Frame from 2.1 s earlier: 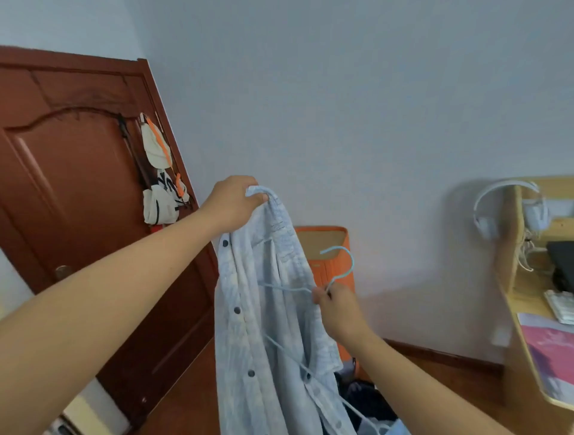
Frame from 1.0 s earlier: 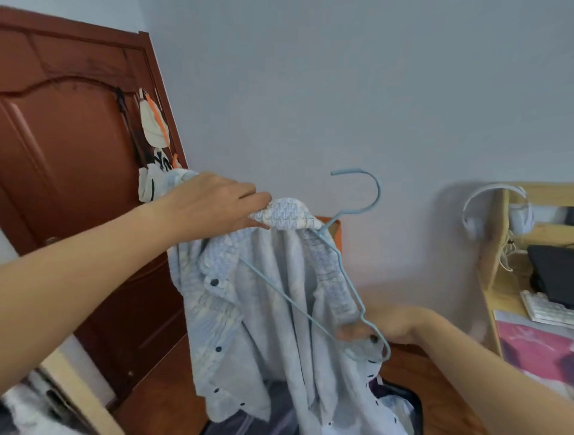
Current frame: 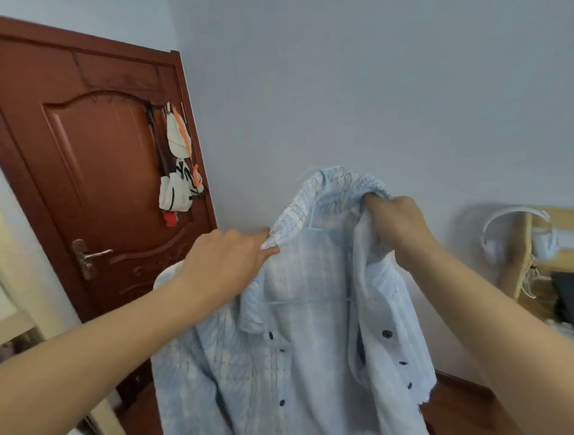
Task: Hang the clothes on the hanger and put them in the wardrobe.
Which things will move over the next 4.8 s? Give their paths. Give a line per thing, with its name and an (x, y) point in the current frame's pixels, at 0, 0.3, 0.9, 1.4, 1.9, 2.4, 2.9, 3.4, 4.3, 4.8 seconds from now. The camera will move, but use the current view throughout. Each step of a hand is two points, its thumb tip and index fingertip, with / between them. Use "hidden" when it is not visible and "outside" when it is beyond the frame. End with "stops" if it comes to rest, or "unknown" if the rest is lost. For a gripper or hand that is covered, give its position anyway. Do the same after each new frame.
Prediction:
light blue plaid shirt: (296, 327) (286, 313) (198, 345) outside (76, 412) outside hidden hidden hidden hidden
pale blue hanger: (309, 251) (286, 220) (212, 239) (115, 286) (76, 285) outside hidden hidden hidden hidden
left hand: (275, 248)/(256, 243) (249, 189)/(227, 223) (146, 229)/(154, 224) outside outside unknown
right hand: (365, 195)/(366, 214) (353, 209)/(357, 197) (225, 201)/(209, 206) (128, 263)/(121, 272) (121, 246)/(116, 258) outside unknown

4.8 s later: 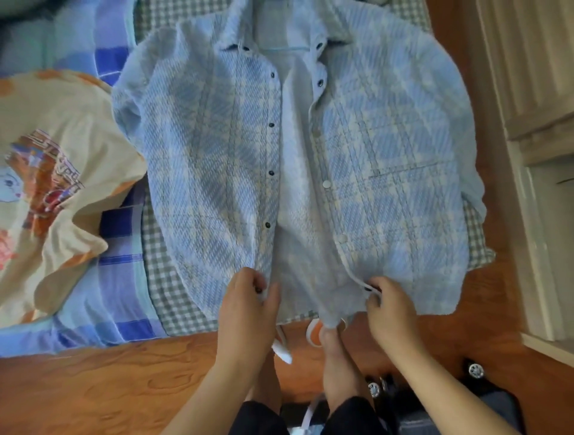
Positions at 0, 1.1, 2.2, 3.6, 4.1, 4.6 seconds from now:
light blue plaid shirt: (300, 161) (286, 170) (293, 168) (290, 171) (288, 175) (292, 181)
left hand: (275, 283)/(266, 291) (279, 299)/(275, 288) (274, 229)/(259, 225) (279, 238)/(275, 223) (278, 239)/(277, 225) (252, 215)/(261, 210)
right hand: (372, 296)/(365, 288) (290, 296)/(284, 288) (278, 232)/(310, 227) (293, 230)/(293, 218) (287, 230)/(281, 231) (306, 222)/(306, 215)

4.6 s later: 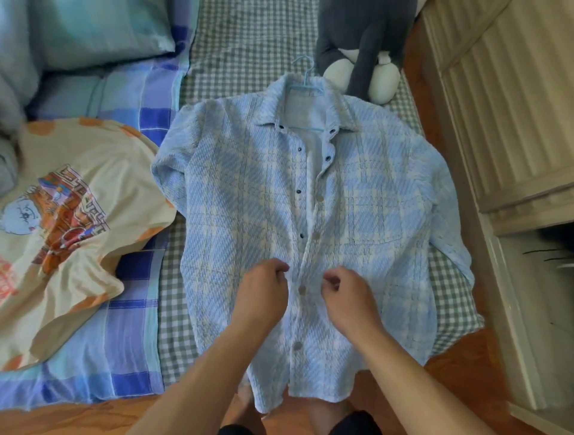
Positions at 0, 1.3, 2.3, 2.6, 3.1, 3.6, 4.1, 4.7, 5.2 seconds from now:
light blue plaid shirt: (309, 238) (311, 216) (310, 219) (308, 214) (309, 206) (306, 201) (303, 204) (308, 196) (306, 188)
left hand: (276, 268)/(283, 263) (301, 231)/(299, 230) (291, 240)/(295, 248) (280, 177)/(285, 176) (295, 192)/(287, 193) (299, 188)/(297, 181) (297, 191)/(296, 185) (285, 178)/(290, 180) (308, 142)/(310, 141)
right hand: (325, 279)/(323, 271) (308, 229)/(310, 222) (307, 253)/(300, 260) (314, 180)/(321, 180) (307, 181)/(312, 188) (306, 187)/(306, 184) (305, 189)/(304, 186) (315, 184)/(307, 190) (331, 147)/(327, 149)

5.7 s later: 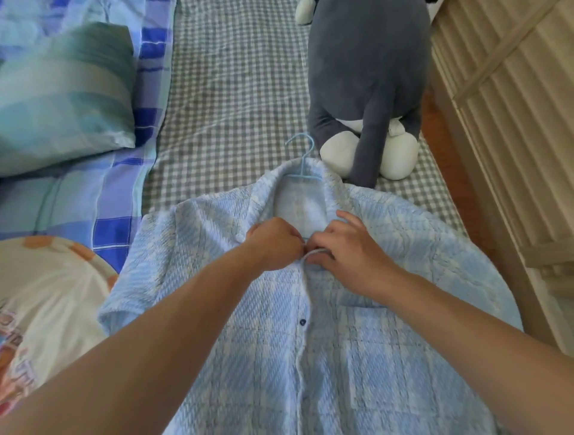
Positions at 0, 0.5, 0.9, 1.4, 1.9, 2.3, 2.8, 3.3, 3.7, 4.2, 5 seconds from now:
light blue plaid shirt: (309, 323) (315, 323) (314, 320) (312, 321) (313, 304) (313, 304) (312, 306) (311, 310) (317, 369) hidden hidden
pale blue hanger: (301, 187) (301, 187) (301, 187) (301, 187) (301, 187) (301, 187) (301, 187) (301, 187) (310, 232) hidden hidden
left hand: (302, 246)/(302, 253) (302, 242)/(307, 254) (302, 247)/(300, 240) (259, 239)/(285, 223) (293, 199)/(284, 212) (307, 209)/(299, 223) (315, 230)/(308, 230) (280, 284)/(297, 261) (269, 328)/(291, 321) unknown
right hand: (304, 255)/(309, 252) (306, 257)/(308, 250) (303, 261)/(310, 256) (362, 246)/(347, 241) (335, 224)/(335, 225) (306, 212)/(308, 210) (309, 223)/(312, 219) (346, 193)/(348, 188) (350, 252)/(347, 256) unknown

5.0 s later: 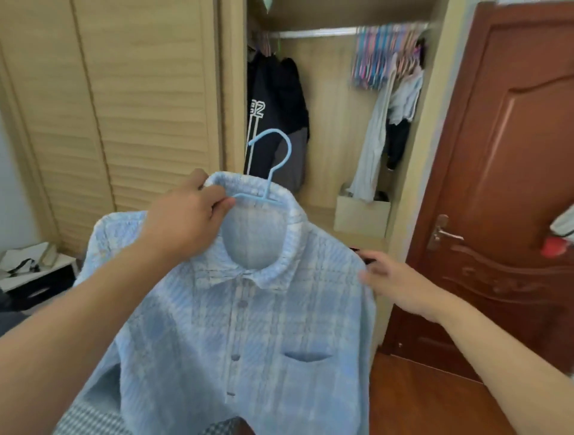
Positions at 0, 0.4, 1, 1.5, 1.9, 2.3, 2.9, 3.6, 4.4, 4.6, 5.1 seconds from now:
light blue plaid shirt: (242, 327) (317, 342) (352, 316) (354, 304) (346, 284) (354, 260) (349, 190) (315, 154) (315, 112) (317, 115) (316, 120)
pale blue hanger: (263, 211) (323, 229) (378, 198) (358, 204) (363, 199) (358, 174) (365, 95) (302, 85) (309, 43) (310, 46) (307, 58)
left hand: (232, 196)/(214, 206) (298, 218)/(283, 221) (257, 193)/(254, 207) (287, 219)/(279, 228) (317, 207)/(304, 213) (319, 177)/(309, 186) (332, 111)/(326, 116) (279, 106)/(282, 90) (246, 82)/(242, 59) stops
right hand: (357, 268)/(351, 266) (438, 264)/(438, 285) (434, 234)/(439, 241) (407, 225)/(403, 227) (407, 221)/(415, 230) (393, 228)/(384, 198) (381, 144)/(375, 119) (303, 88)/(306, 95) (300, 61)/(305, 54) (301, 62)/(306, 57) (301, 80)/(306, 69)

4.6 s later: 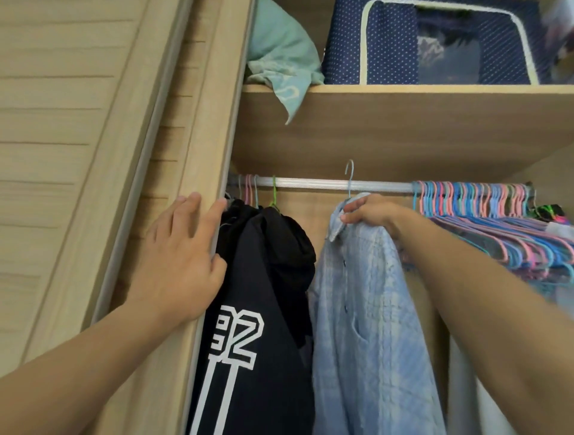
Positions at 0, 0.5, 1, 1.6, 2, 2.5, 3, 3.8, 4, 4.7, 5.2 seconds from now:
light blue plaid shirt: (368, 327) (366, 338) (291, 348) (285, 346) (285, 346) (285, 346) hidden hidden hidden hidden hidden
pale blue hanger: (350, 197) (344, 216) (274, 207) (282, 205) (282, 205) (282, 205) hidden hidden hidden hidden hidden
turquoise wire hanger: (439, 231) (439, 231) (439, 231) (441, 241) (402, 220) outside hidden hidden hidden hidden hidden
left hand: (215, 255)/(215, 200) (216, 253)/(216, 202) (213, 255)/(215, 202) (210, 251)/(208, 212) (213, 252)/(212, 208) (358, 427)/(366, 385) unknown
right hand: (340, 222)/(343, 215) (345, 255)/(345, 235) (243, 236)/(254, 222) (463, 239)/(462, 231) (434, 223)/(435, 219) outside unknown

